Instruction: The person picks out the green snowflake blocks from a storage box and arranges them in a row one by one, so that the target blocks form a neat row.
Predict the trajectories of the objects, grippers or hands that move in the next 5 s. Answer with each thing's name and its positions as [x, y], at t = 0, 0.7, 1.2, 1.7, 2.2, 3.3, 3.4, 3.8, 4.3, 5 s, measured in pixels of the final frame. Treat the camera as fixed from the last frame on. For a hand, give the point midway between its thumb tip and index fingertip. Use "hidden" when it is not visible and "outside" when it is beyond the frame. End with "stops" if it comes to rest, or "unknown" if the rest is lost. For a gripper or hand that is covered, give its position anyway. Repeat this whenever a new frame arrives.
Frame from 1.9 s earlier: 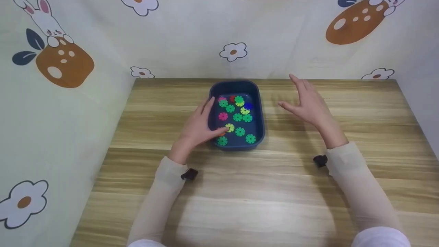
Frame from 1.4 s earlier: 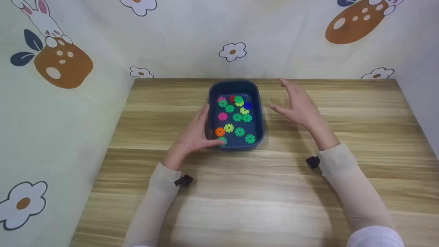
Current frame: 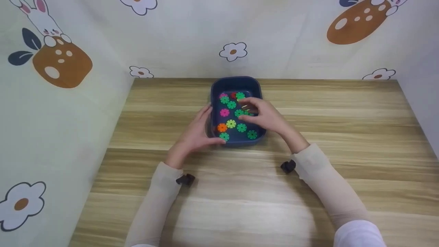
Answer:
green snowflake block: [224, 137] [224, 137] [225, 136] [226, 136] [227, 136] [227, 128] [228, 127] [228, 121] [235, 113] [248, 100]
right hand: [236, 112] [224, 129] [221, 138] [222, 140] [224, 136] [226, 126] [226, 125] [227, 119] [234, 111] [249, 99]

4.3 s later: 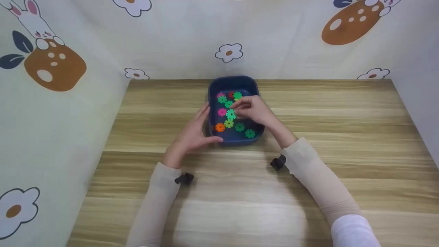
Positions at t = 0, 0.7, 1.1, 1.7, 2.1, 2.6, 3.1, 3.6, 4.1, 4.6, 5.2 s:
green snowflake block: [231, 115] [244, 102] [254, 96] [266, 93] [273, 94] [274, 97] [274, 102] stops
right hand: [230, 112] [245, 100] [255, 95] [268, 93] [274, 94] [275, 98] [275, 102] [278, 99] [279, 95] [278, 93] [272, 92]

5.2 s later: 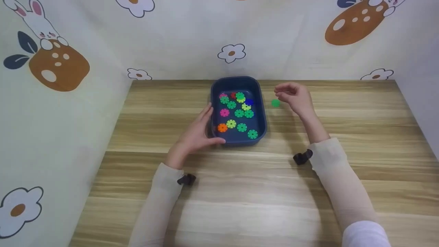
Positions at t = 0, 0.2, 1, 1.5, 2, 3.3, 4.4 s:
green snowflake block: [241, 128] [241, 128] [241, 128] [241, 128] [241, 128] [228, 140] [226, 138]
right hand: [275, 93] [272, 93] [260, 97] [249, 102] [236, 109] [227, 140] [224, 139]

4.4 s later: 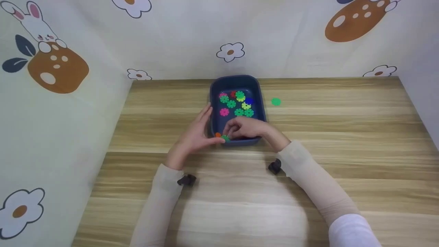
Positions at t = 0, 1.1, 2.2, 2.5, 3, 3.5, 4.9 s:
green snowflake block: [226, 138] [225, 137] [223, 129] [225, 122] [234, 110] [246, 103] [272, 93]
right hand: [224, 138] [224, 135] [223, 128] [226, 121] [236, 110] [247, 103] [274, 95]

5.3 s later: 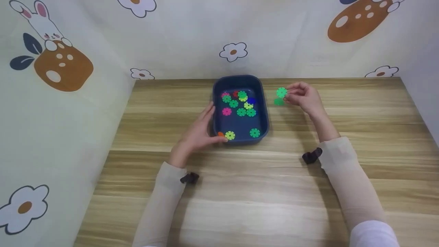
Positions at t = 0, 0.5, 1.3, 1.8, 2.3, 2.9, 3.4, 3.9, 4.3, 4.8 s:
green snowflake block: [281, 93] [288, 97] [288, 102] stops
right hand: [283, 95] [290, 99] [291, 103] [291, 102] [293, 102] [288, 98] [281, 96] [272, 96] [264, 97] [250, 99]

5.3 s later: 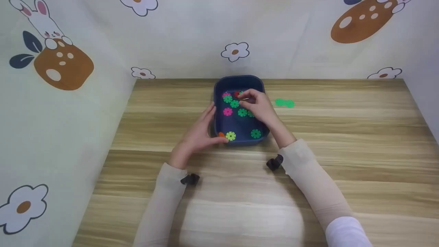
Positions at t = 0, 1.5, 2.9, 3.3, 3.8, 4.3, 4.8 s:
green snowflake block: [242, 113] [233, 125] [229, 120] [228, 119] [227, 113] [240, 100] [260, 95]
right hand: [237, 102] [231, 126] [227, 117] [227, 117] [226, 112] [241, 98] [261, 94]

